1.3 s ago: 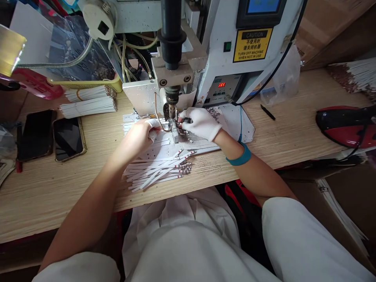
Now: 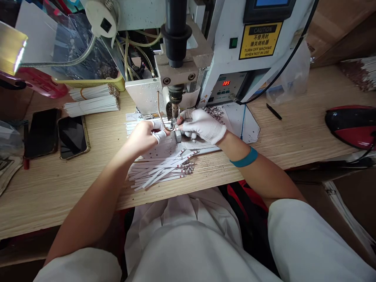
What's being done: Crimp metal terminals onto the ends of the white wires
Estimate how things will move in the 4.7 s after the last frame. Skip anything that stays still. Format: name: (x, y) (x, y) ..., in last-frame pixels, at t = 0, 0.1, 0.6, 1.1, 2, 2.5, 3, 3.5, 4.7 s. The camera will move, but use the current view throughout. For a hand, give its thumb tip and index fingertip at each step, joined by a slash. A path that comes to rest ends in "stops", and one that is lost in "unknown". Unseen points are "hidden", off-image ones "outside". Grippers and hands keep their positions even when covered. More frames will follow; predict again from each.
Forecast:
white wire: (164, 131) (165, 131) (165, 132) (168, 147) hidden hidden hidden hidden hidden
white wire: hidden hidden hidden hidden (161, 131) (163, 131) (163, 131) (165, 131) (167, 151)
left hand: (172, 134)/(166, 136) (171, 134)/(166, 136) (172, 135)/(167, 136) (170, 151)/(168, 150) (159, 132)/(161, 134) (170, 134)/(166, 134) (171, 132)/(167, 134) (170, 133)/(168, 134) (166, 151)/(165, 151)
right hand: (179, 127)/(180, 123) (178, 127)/(181, 123) (178, 128)/(181, 123) (193, 117)/(191, 115) (185, 122)/(187, 120) (183, 126)/(184, 123) (179, 125)/(182, 120) (178, 126)/(181, 122) (195, 122)/(192, 122)

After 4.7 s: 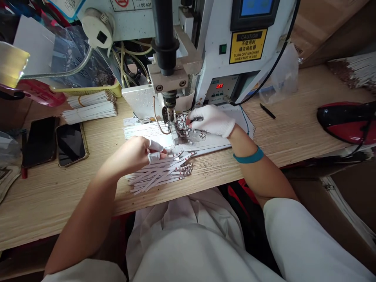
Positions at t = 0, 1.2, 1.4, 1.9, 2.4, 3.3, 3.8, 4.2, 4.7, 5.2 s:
white wire: hidden (156, 132) (159, 132) (163, 134) (163, 134) hidden hidden hidden hidden hidden
left hand: (163, 154)/(163, 154) (157, 137)/(159, 132) (163, 134)/(160, 136) (167, 137)/(164, 139) (167, 138)/(164, 140) (161, 140)/(159, 138) (163, 136)/(159, 137) unknown
right hand: (191, 124)/(188, 124) (177, 129)/(177, 126) (175, 130)/(176, 127) (176, 130)/(177, 127) (176, 131)/(177, 127) (183, 132)/(181, 136) (182, 131)/(182, 133) (177, 128)/(176, 126) stops

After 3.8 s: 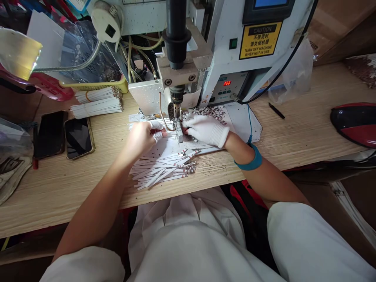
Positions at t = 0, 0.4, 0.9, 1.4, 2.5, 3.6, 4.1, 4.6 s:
right hand: (187, 129)/(187, 131) (182, 125)/(181, 124) (180, 127)/(181, 124) (180, 127)/(183, 124) (190, 122)/(186, 123) (180, 128)/(182, 125) stops

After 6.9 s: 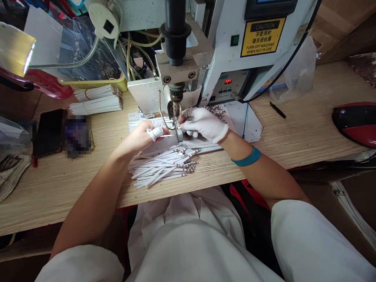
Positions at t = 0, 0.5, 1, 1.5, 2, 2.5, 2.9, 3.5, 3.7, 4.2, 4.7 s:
white wire: (166, 129) (167, 129) (168, 129) (167, 130) (176, 147) (170, 148) hidden hidden hidden hidden hidden
white wire: (164, 136) (166, 135) (166, 135) (165, 138) (131, 140) (145, 135) hidden hidden hidden hidden hidden
left hand: (168, 132)/(167, 137) (169, 130)/(166, 135) (169, 129)/(165, 135) (169, 134)/(164, 138) (126, 124)/(125, 127) (144, 137)/(148, 137) (162, 137)/(165, 140) (169, 131)/(166, 134) stops
right hand: (180, 126)/(181, 122) (180, 127)/(182, 122) (180, 127)/(182, 122) (182, 125)/(184, 118) (202, 136)/(202, 131) (189, 117)/(186, 120) (190, 131)/(190, 132) (180, 127)/(181, 122) stops

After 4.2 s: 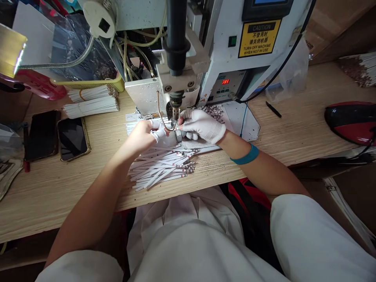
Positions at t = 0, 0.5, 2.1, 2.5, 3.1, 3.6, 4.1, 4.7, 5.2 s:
bundle of white wires with terminals: (163, 167) (163, 167) (167, 199) (118, 180) outside hidden hidden hidden hidden
left hand: (167, 133)/(167, 136) (168, 133)/(167, 135) (162, 202)/(169, 197) (137, 188)/(130, 182) outside (46, 229)/(56, 214) (150, 139)/(153, 133) (153, 141)/(164, 132) (159, 139)/(161, 133)
right hand: (178, 128)/(181, 123) (180, 130)/(181, 123) (186, 130)/(190, 125) (185, 133)/(189, 132) unknown

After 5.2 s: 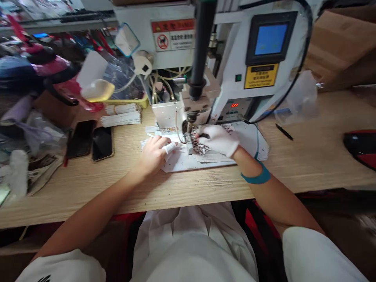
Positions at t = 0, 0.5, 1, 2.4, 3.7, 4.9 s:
white wire: hidden (172, 146) (175, 144) (177, 142) (169, 168) (169, 168)
left hand: (172, 149)/(175, 144) (174, 152)/(176, 148) (176, 145)/(175, 146) (181, 146)/(178, 146) (174, 146)/(175, 145) (184, 145)/(180, 145)
right hand: (199, 137)/(195, 138) (208, 134)/(204, 134) (197, 135)/(196, 135) (190, 141)/(193, 137) (196, 139)/(196, 137) (192, 141)/(192, 137)

